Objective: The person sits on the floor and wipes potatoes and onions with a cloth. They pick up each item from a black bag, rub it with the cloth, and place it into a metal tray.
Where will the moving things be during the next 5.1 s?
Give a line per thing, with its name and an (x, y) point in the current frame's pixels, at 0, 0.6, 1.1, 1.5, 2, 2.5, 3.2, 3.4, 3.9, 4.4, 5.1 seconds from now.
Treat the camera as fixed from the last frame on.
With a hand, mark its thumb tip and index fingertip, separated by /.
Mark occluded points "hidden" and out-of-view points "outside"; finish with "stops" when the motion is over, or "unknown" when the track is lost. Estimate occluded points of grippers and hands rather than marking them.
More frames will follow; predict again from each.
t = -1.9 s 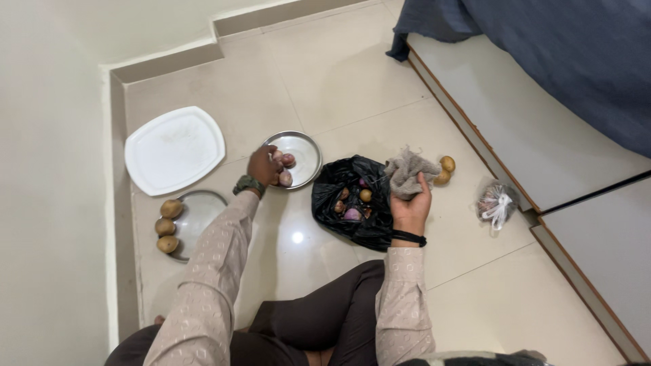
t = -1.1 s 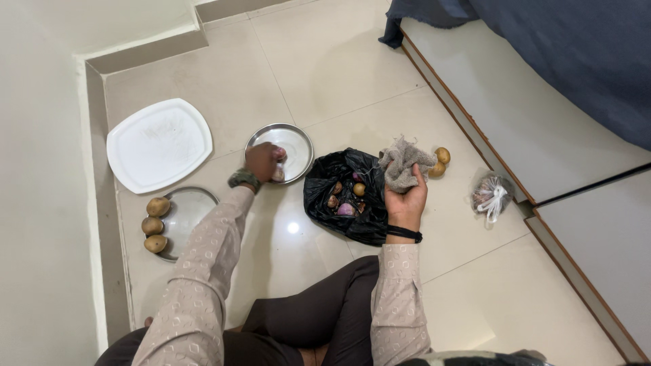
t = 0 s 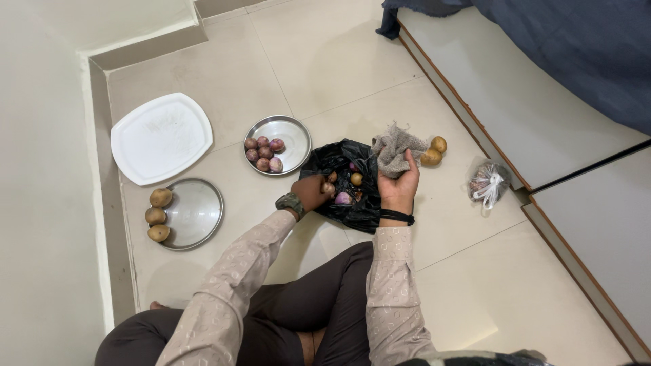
grey-brown cloth: (396, 150) (357, 156) (227, 212) (254, 213) (244, 214) (233, 213) (250, 202) (244, 211) (241, 210) (236, 212) (247, 210)
small pinkish onion: (329, 189) (228, 202) (231, 213) (233, 222) hidden hidden (234, 210) (230, 214) hidden hidden (235, 213)
left hand: (330, 194)/(322, 185) (218, 209)/(237, 200) (232, 222)/(231, 211) (236, 232)/(224, 213) (240, 225)/(229, 212) (232, 220)/(224, 212) (237, 219)/(227, 204) (237, 221)/(226, 207) (233, 218)/(225, 205) (233, 217)/(228, 205) (238, 221)/(230, 205)
right hand: (410, 150)/(404, 141) (368, 152)/(361, 143) (235, 231)/(223, 206) (253, 204)/(246, 204) (246, 210)/(240, 210) (237, 214)/(231, 211) (264, 197)/(247, 195) (251, 204)/(242, 203) (244, 211)/(240, 206) (238, 215)/(236, 206) (251, 201)/(243, 200)

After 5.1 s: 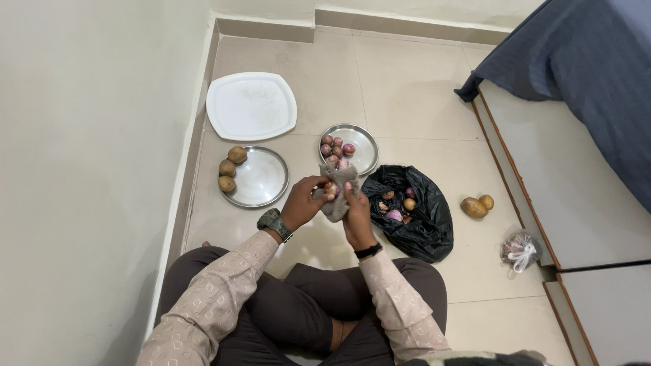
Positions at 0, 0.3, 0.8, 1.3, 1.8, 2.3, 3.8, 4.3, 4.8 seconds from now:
left hand: (332, 196)/(328, 181) (333, 193)/(331, 178) (333, 195)/(331, 180) (333, 198)/(336, 176) (333, 198)/(330, 176) (328, 190)/(328, 176) (329, 193)/(328, 181) (325, 189)/(322, 179) (323, 186)/(323, 181)
right hand: (349, 183)/(339, 181) (341, 189)/(337, 180) (347, 185)/(337, 182) (356, 182)/(341, 178) (348, 183)/(337, 180) (338, 187)/(336, 175) (339, 187)/(330, 187) (333, 189)/(327, 185) (328, 192)/(325, 183)

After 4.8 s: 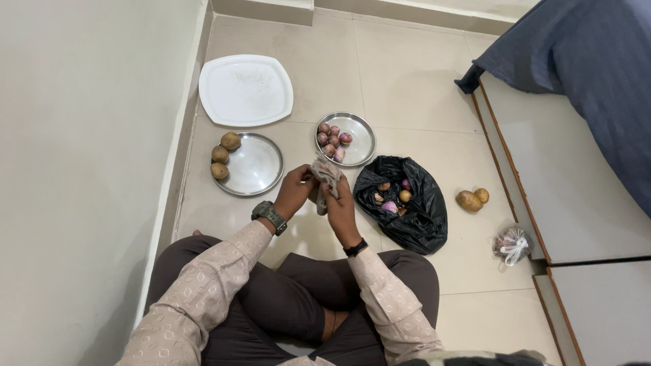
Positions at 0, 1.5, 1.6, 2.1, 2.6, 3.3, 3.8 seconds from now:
grey-brown cloth: (325, 181) (330, 193) (332, 192) (335, 192) (381, 177) (427, 173) (429, 170)
small pinkish onion: hidden (321, 186) (324, 187) (326, 187) (322, 181) (356, 157) (359, 160)
left hand: (320, 179)/(321, 173) (321, 189)/(320, 176) (324, 189)/(322, 174) (325, 191)/(326, 177) (320, 180)/(320, 177) (357, 156)/(355, 149) (350, 168)/(355, 156)
right hand: (325, 185)/(323, 175) (335, 182)/(326, 178) (336, 183)/(329, 180) (337, 181)/(331, 178) (393, 173)/(388, 165) (443, 175)/(435, 167) (445, 172)/(435, 164)

